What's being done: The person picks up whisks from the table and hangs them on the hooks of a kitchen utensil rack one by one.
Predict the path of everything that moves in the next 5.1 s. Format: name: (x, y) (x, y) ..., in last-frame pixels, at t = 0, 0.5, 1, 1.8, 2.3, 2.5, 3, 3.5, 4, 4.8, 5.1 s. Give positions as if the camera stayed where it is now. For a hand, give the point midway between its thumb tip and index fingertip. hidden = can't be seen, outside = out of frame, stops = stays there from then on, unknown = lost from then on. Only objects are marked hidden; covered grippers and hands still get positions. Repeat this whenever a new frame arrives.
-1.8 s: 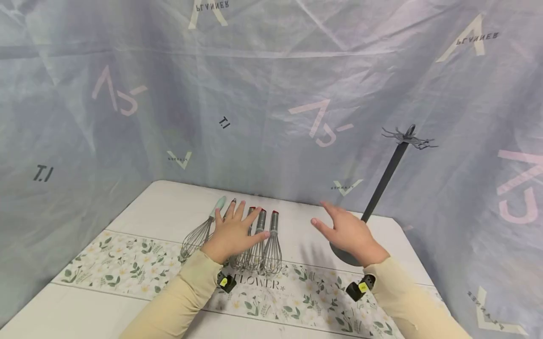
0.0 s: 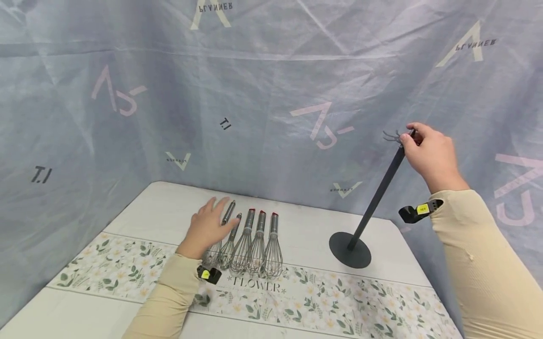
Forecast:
mint-handled whisk: (209, 222) (209, 222) (209, 222) (207, 224) (206, 219) (204, 217) (202, 211) (208, 203) (213, 197) (216, 195) (217, 194)
left hand: (233, 208) (208, 214) (206, 225) (204, 229) (202, 225) (201, 223) (200, 217) (207, 209) (214, 201) (219, 196) (218, 190)

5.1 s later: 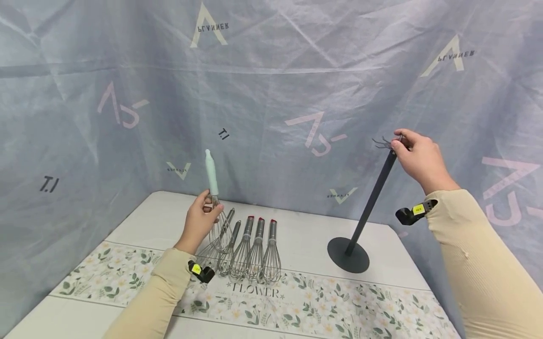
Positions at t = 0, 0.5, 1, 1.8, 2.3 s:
mint-handled whisk: (215, 200) (225, 191) (253, 183) (279, 175) (301, 175)
left hand: (216, 197) (228, 185) (256, 175) (284, 168) (307, 170)

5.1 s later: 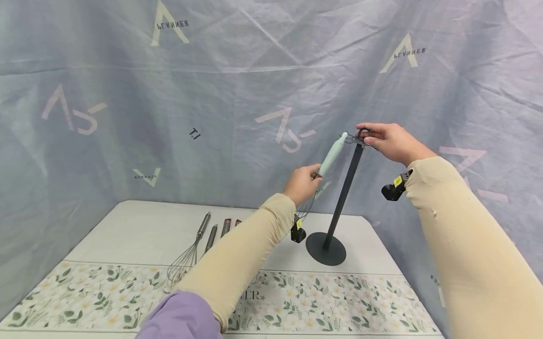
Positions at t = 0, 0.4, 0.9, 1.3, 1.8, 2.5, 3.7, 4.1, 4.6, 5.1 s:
mint-handled whisk: (318, 177) (320, 178) (322, 179) (326, 180) (331, 177) stops
large steel whisk: (195, 244) (195, 244) (195, 244) (195, 244) (195, 244) (195, 244) (200, 230) (199, 231) (199, 232) (200, 225)
left hand: (324, 171) (323, 186) (317, 202) (313, 213) (303, 220) (261, 223) (204, 224) (203, 227) (203, 229) (204, 218)

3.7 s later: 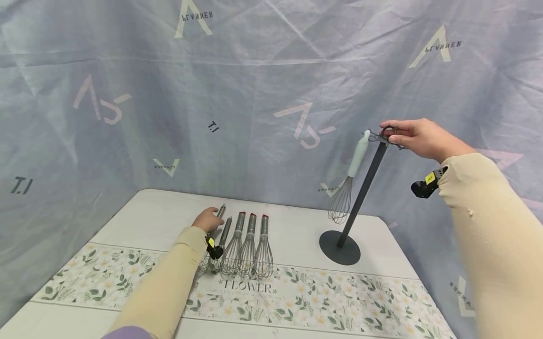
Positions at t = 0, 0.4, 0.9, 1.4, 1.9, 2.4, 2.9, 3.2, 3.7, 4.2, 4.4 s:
large steel whisk: (215, 222) (214, 223) (214, 224) (216, 217) (220, 205) (225, 196) (239, 185) (251, 179) (272, 169) (303, 164) (311, 164)
left hand: (219, 217) (218, 219) (218, 222) (220, 211) (225, 200) (232, 189) (247, 178) (259, 171) (283, 163) (314, 157) (321, 158)

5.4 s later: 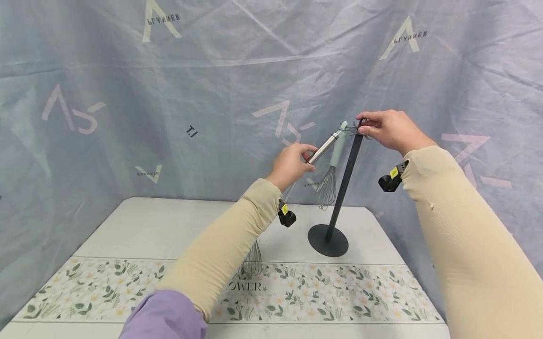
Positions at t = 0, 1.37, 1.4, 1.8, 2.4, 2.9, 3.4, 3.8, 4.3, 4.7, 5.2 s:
large steel whisk: (306, 165) (328, 176) stops
left hand: (317, 159) (321, 203) (321, 204) (318, 208) (285, 207) (231, 204) (212, 227) (213, 239) (214, 239) (213, 234) (210, 231)

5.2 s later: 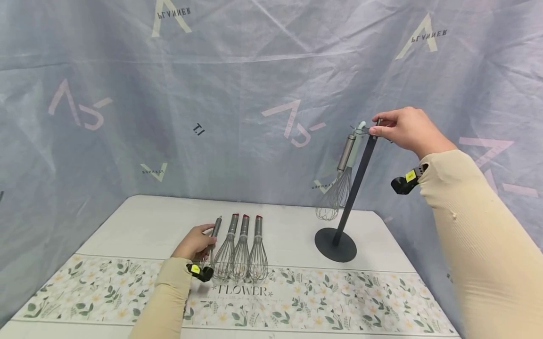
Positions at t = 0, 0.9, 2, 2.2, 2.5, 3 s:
small steel whisk: (211, 242) (218, 225) (263, 184) (273, 180) (284, 172) (306, 168)
left hand: (215, 232) (222, 213) (270, 173) (280, 170) (293, 162) (315, 157)

